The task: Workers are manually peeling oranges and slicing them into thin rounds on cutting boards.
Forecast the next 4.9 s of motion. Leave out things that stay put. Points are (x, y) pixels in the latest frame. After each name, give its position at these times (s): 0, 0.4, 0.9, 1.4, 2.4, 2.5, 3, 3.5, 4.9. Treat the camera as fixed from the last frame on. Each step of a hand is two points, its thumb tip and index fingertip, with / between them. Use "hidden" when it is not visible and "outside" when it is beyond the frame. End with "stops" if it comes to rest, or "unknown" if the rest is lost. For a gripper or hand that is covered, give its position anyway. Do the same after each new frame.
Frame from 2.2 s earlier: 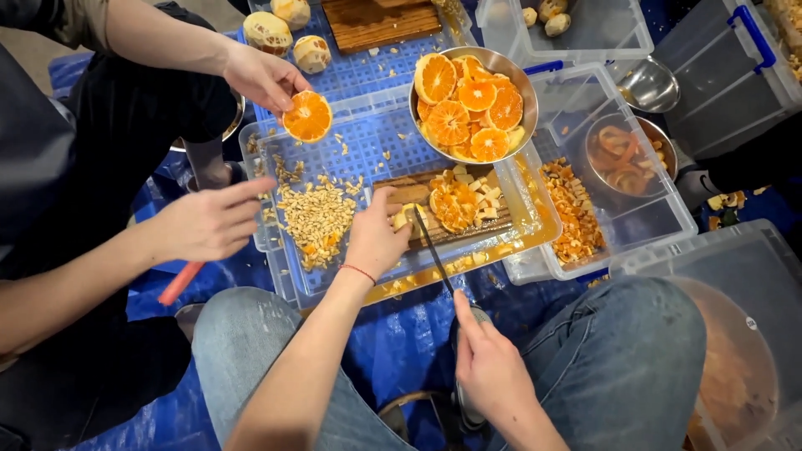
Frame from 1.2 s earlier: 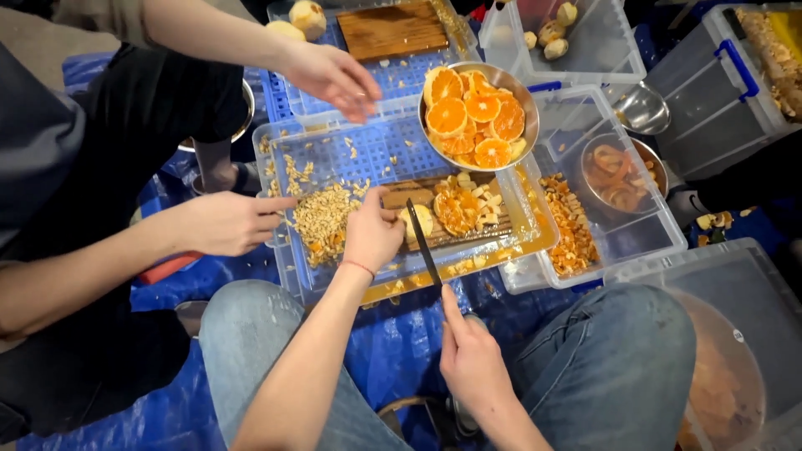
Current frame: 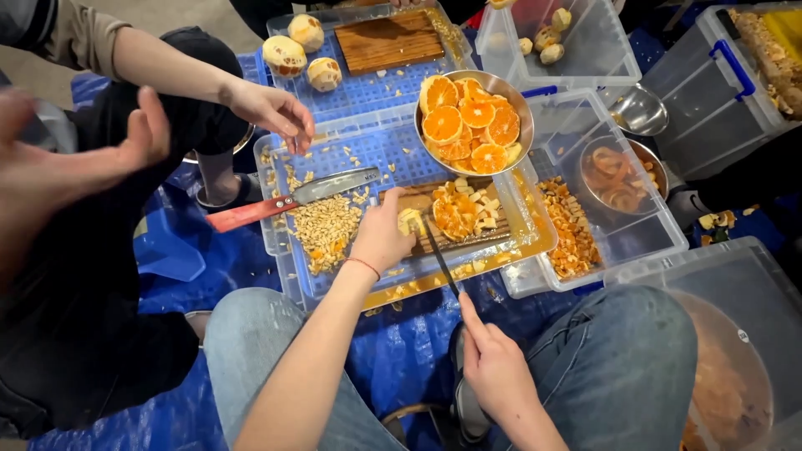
dark-bladed knife with red handle: (452, 286) (428, 254) (429, 269) (418, 252) (421, 262) (421, 266) (417, 256) (434, 275) (478, 263)
pale orange end piece: (410, 223) (408, 222) (408, 219) (407, 220) (409, 218) (408, 219) (411, 220) (426, 222) (448, 213)
left hand: (409, 233)/(401, 192) (405, 237)/(392, 188) (391, 230)/(386, 188) (391, 227)/(385, 196) (388, 227)/(386, 195) (387, 226)/(385, 194) (391, 227)/(386, 195) (381, 202)/(359, 172) (408, 211)/(393, 186)
right hand: (466, 340)/(462, 298) (442, 299)/(436, 263) (444, 315)/(438, 275) (434, 297)/(427, 258) (434, 304)/(429, 264) (433, 308)/(430, 269) (429, 299)/(423, 258) (448, 315)/(444, 277) (488, 307)/(488, 267)

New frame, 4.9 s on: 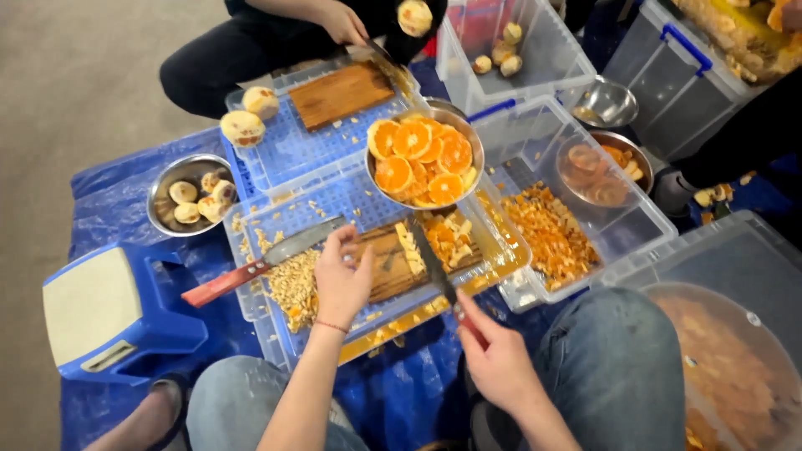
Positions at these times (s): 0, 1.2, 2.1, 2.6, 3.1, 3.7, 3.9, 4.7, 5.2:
dark-bladed knife with red handle: (449, 292) (467, 278) (464, 287) (468, 291) (473, 294) (432, 318) (419, 315) (403, 315) (392, 301)
pile of chopped orange pieces: (449, 238) (416, 239) (421, 240) stops
round orange slice: hidden hidden hidden hidden (374, 136) (369, 258) (370, 260) stops
left hand: (373, 251)/(355, 230) (433, 261)/(393, 221) (436, 270)/(401, 217) (415, 219)/(402, 203) (378, 171)/(374, 137) (365, 269)/(344, 237) (376, 285)/(354, 233) (372, 285)/(348, 233) (361, 283)/(348, 231)
right hand: (464, 335)/(460, 294) (475, 329)/(471, 290) (473, 344)/(469, 303) (474, 341)/(475, 300) (477, 344)/(486, 304) (447, 366)/(445, 321) (437, 371)/(429, 327) (421, 361)/(411, 320) (411, 348)/(403, 306)

